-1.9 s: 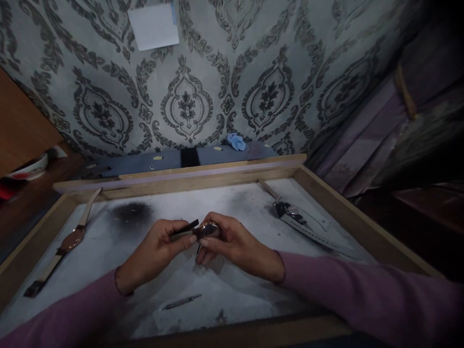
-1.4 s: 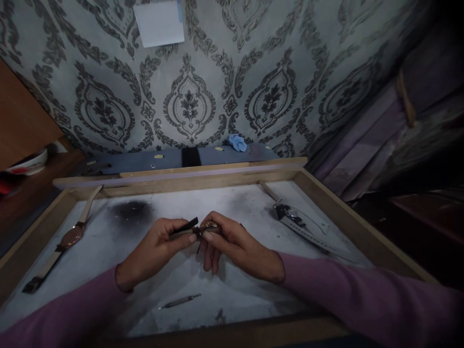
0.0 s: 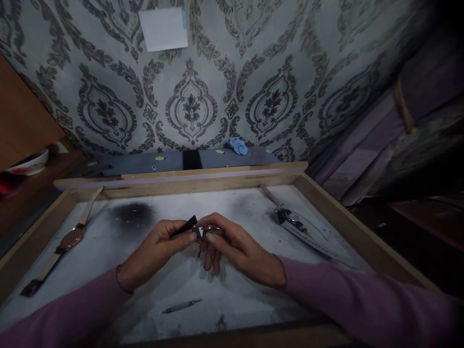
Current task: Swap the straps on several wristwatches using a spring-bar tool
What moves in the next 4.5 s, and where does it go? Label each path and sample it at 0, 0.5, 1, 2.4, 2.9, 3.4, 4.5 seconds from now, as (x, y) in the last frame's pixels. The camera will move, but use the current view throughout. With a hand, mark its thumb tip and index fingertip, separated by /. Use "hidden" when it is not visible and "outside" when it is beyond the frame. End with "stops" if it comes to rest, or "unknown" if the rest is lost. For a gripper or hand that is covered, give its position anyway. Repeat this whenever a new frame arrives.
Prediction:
left hand: (202, 234)/(203, 247) (201, 230)/(195, 243) (200, 229)/(192, 241) (201, 231)/(200, 246) (201, 230)/(203, 243) (204, 232)/(203, 246) (207, 238)/(204, 250)
right hand: (207, 236)/(197, 230) (206, 237)/(193, 229) (204, 241)/(189, 230) (207, 233)/(206, 237) (208, 234)/(206, 237) (207, 232)/(206, 237) (209, 233)/(199, 236)

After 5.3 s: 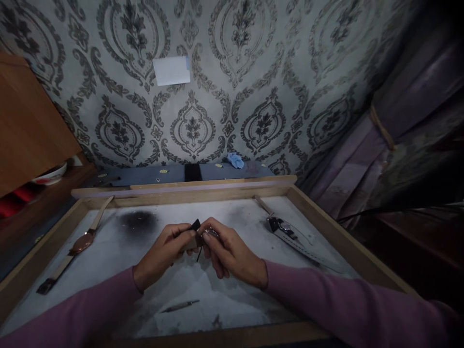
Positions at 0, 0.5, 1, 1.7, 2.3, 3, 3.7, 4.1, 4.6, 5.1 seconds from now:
black leather watch strap: (192, 228) (184, 223) (187, 220) (191, 232) (190, 238) (191, 239) (192, 237) (192, 237) (192, 235) (189, 232)
left hand: (201, 230)/(199, 249) (191, 220)/(190, 233) (192, 221)/(193, 234) (192, 234)/(192, 248) (200, 244)/(200, 251) (199, 243)/(199, 256) (199, 240)/(195, 253) (198, 240)/(197, 251) (198, 237)/(196, 249) (195, 233)/(193, 247)
right hand: (203, 234)/(201, 240) (200, 236)/(198, 240) (204, 228)/(204, 232) (199, 231)/(200, 235) (198, 232)/(201, 238) (199, 232)/(201, 238) (202, 226)/(204, 230) (202, 227)/(199, 228) (202, 225)/(199, 229) (198, 231)/(200, 232)

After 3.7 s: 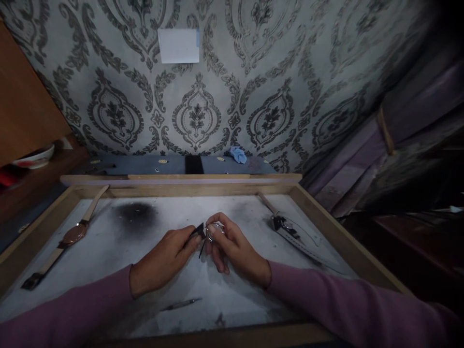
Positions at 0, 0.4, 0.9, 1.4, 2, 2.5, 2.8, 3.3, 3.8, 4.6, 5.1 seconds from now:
right hand: (208, 224)/(208, 227) (208, 224)/(203, 224) (208, 222)/(203, 225) (204, 229)/(204, 229) (207, 229)/(204, 233) (205, 232)/(205, 233) (200, 239)/(204, 231) (204, 238)/(206, 231) stops

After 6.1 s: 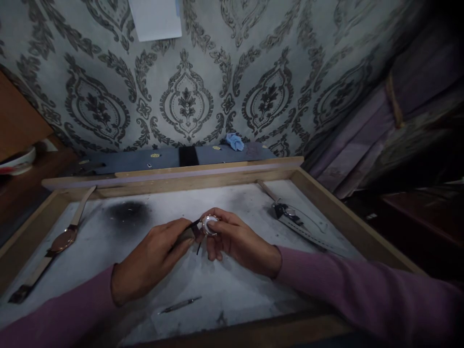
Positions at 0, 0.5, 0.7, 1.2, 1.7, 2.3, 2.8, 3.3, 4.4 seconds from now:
left hand: (193, 238)/(195, 243) (189, 236)/(193, 239) (188, 235)/(192, 236) (187, 236)/(190, 236) (182, 239)/(190, 229) (184, 240)/(192, 229) (186, 240)/(192, 229) (185, 242)/(192, 229) (178, 240)/(191, 226)

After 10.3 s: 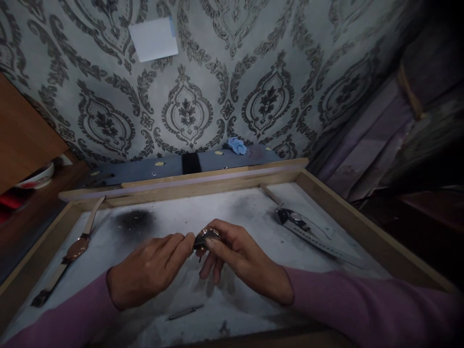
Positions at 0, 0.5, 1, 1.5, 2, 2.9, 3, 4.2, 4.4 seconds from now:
left hand: (179, 253)/(194, 239) (181, 254)/(192, 238) (184, 256)/(193, 240) (183, 257)/(196, 241) (191, 257)/(197, 244) (177, 251)/(196, 242) (176, 252)/(197, 243) (180, 253)/(196, 244) (176, 249)/(196, 246)
right hand: (202, 239)/(201, 246) (202, 240)/(201, 246) (200, 242)/(203, 245) (196, 251)/(203, 249) (194, 257)/(206, 255) stops

